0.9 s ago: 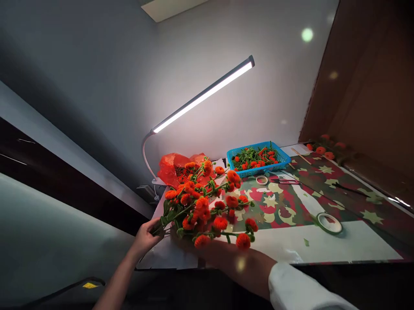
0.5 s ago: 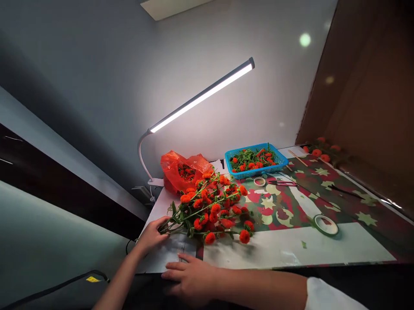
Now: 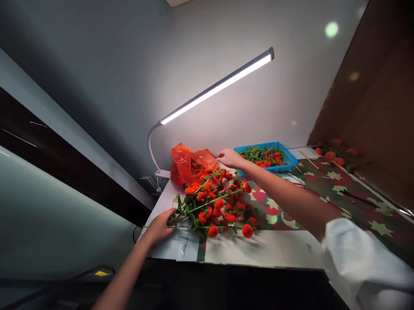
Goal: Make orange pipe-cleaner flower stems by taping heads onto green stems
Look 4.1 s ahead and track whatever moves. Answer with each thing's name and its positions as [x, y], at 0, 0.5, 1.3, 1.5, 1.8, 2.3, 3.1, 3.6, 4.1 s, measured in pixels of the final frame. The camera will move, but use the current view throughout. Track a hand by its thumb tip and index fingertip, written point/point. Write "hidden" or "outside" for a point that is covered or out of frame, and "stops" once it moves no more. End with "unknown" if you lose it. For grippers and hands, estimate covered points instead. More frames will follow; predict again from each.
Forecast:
bunch of orange flowers on green stems: [207, 205] [210, 206] [199, 202] stops
red plastic bag: [193, 165] [184, 162] stops
green floral tape roll: [334, 229] [334, 229] [334, 229] [334, 229] [334, 229] [334, 229] [335, 230] [325, 212] [327, 199]
thin green wire stem: hidden hidden hidden hidden outside [304, 262] [284, 272] [292, 276] [282, 266]
right hand: [216, 164]/[215, 165] [193, 140]/[193, 138] [330, 171]/[326, 169] [340, 209]/[342, 208] [385, 222]/[374, 215] outside/[337, 307] [341, 248]/[339, 243] [337, 215]/[329, 220] [333, 195]/[333, 201]

